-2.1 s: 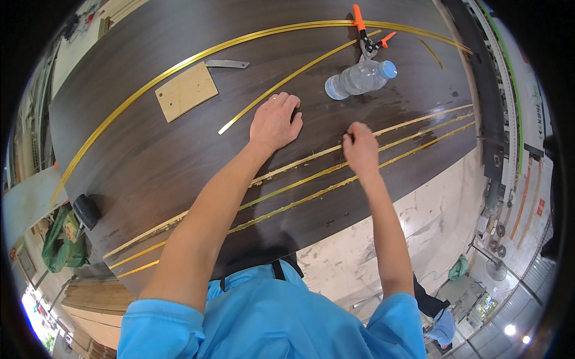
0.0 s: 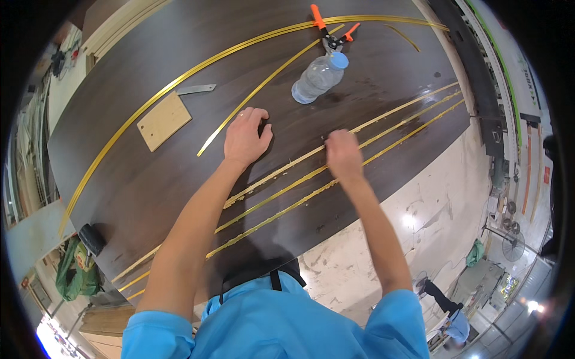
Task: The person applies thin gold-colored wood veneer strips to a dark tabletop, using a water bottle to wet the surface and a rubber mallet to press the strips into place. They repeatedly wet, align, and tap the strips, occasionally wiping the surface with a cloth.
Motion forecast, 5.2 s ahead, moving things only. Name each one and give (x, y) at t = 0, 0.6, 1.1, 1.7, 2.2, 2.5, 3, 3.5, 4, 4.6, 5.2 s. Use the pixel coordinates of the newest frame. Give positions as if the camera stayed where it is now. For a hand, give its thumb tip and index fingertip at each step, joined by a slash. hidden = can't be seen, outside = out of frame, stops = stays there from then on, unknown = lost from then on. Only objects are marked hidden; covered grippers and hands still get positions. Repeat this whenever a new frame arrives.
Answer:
clear plastic water bottle with blue cap: (319, 77) (319, 77) (317, 74) (119, 236) (163, 278) (197, 290) (191, 315) outside outside outside outside
dark crumpled cloth: (327, 140) (319, 145) (260, 172) (192, 207) (250, 171) (235, 177) (230, 188) (178, 243) (151, 316) outside outside
left hand: (270, 126)/(266, 118) (268, 127)/(261, 114) (329, 98)/(309, 68) (152, 232)/(125, 205) (188, 280)/(168, 254) (223, 291)/(205, 257) (211, 311)/(197, 286) outside/(187, 348) outside outside outside
right hand: (329, 142)/(332, 141) (345, 139)/(347, 138) (298, 165)/(298, 159) (182, 228)/(181, 225) (226, 221)/(218, 211) (221, 232)/(220, 224) (197, 279)/(191, 271) (164, 342)/(164, 341) outside outside outside

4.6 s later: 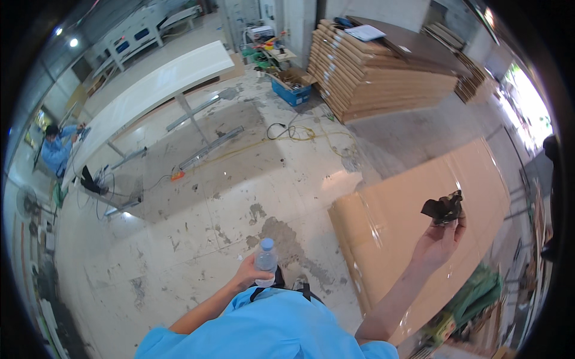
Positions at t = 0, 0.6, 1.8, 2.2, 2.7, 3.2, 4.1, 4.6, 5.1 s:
clear plastic water bottle with blue cap: (266, 262) (240, 150) (253, 73) (271, 75) (275, 74) (278, 75) (282, 78) (286, 106) (284, 157)
dark crumpled cloth: (444, 208) (485, 75) (294, 99) (294, 99) (294, 99) (294, 99) hidden hidden hidden
small metal scraper blade: hidden hidden (283, 48) (286, 57) hidden hidden hidden (259, 109) (229, 151)
left hand: (271, 278)/(273, 258) (246, 152)/(245, 144) (262, 67)/(256, 67) (278, 68)/(269, 71) (281, 68)/(272, 71) (284, 69)/(275, 73) (286, 71)/(277, 75) (290, 94)/(282, 107) (281, 140)/(278, 160)
right hand: (452, 220)/(459, 210) (415, 20)/(434, 26) (292, 62)/(293, 65) (285, 65)/(288, 66) (281, 63)/(279, 62) (285, 62)/(287, 61) (272, 73)/(273, 74) (260, 117)/(261, 116) (227, 163)/(225, 163)

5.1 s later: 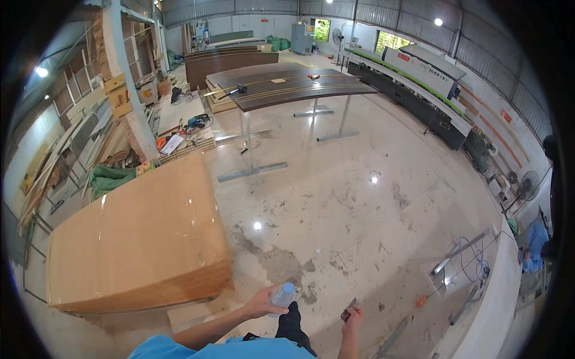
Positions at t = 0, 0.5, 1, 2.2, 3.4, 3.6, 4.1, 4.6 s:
clear plastic water bottle with blue cap: (281, 298) (289, 191) (298, 118) (311, 76) stops
small metal scraper blade: (349, 310) (334, 185) (349, 157) (345, 85) (330, 83) stops
left hand: (286, 312)/(288, 291) (297, 198)/(291, 189) (304, 124)/(300, 121) (314, 78)/(311, 77) (302, 87)/(301, 86) stops
right hand: (348, 307)/(351, 305) (334, 197)/(335, 196) (351, 165)/(351, 165) (347, 91)/(348, 92) (332, 90)/(332, 89) stops

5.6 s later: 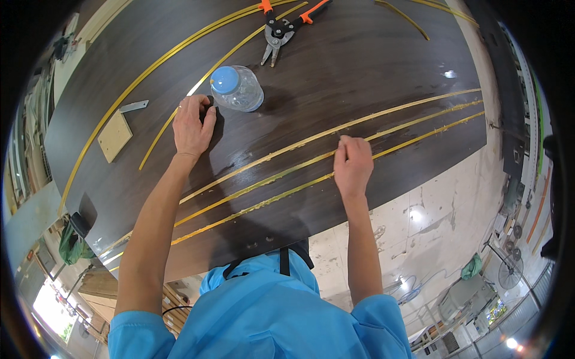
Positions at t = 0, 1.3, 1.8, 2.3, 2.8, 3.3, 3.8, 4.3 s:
clear plastic water bottle with blue cap: (237, 89) (206, 85) (194, 105) (157, 126) (161, 119) (163, 117) (161, 120) (174, 113)
small metal scraper blade: (341, 137) (307, 149) (304, 150) (309, 149) (277, 160) (279, 159) (285, 149) (278, 149)
left hand: (212, 109)/(205, 104) (229, 105)/(210, 77) (215, 123)/(206, 106) (181, 134)/(173, 122) (187, 131)/(174, 116) (189, 130)/(172, 112) (190, 131)/(175, 115) (198, 133)/(172, 109)
right hand: (342, 144)/(343, 140) (311, 155)/(311, 151) (309, 155)/(309, 152) (304, 157)/(303, 154) (286, 165)/(285, 163) (282, 164)/(282, 162) (285, 159)/(285, 158) (281, 152)/(281, 144)

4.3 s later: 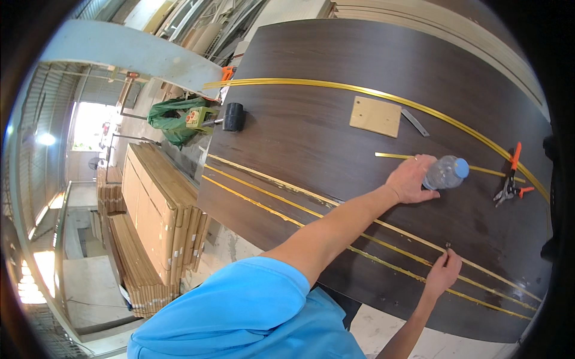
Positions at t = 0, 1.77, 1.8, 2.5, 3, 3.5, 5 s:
small metal scraper blade: (447, 252) (447, 260) (445, 259) (454, 250) (452, 250) (449, 249) (409, 244)
left hand: (436, 199)/(436, 164) (355, 142)/(352, 134) stops
right hand: (447, 256)/(451, 251) (442, 264)/(446, 261) (442, 264)/(446, 261) (451, 256)/(454, 252) (448, 256)/(452, 251) (448, 256)/(450, 252) (410, 251)/(414, 247)

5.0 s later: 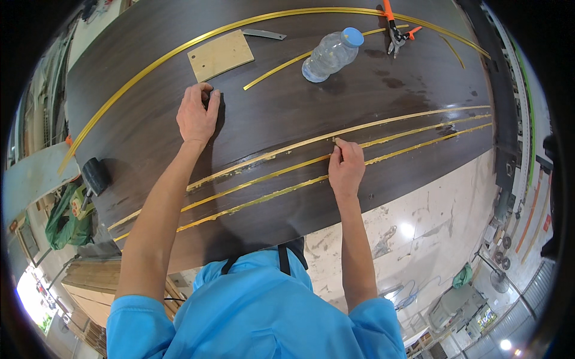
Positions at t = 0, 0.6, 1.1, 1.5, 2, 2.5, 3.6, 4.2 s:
small metal scraper blade: (335, 141) (339, 141) (335, 141) (344, 139) (320, 144) (294, 220) (284, 219) (318, 149)
right hand: (341, 146)/(342, 140) (343, 146)/(343, 140) (342, 146)/(341, 140) (343, 145)/(344, 139) (325, 147)/(325, 141) (295, 209)/(295, 197) (283, 212)/(282, 206) (317, 149)/(321, 146)

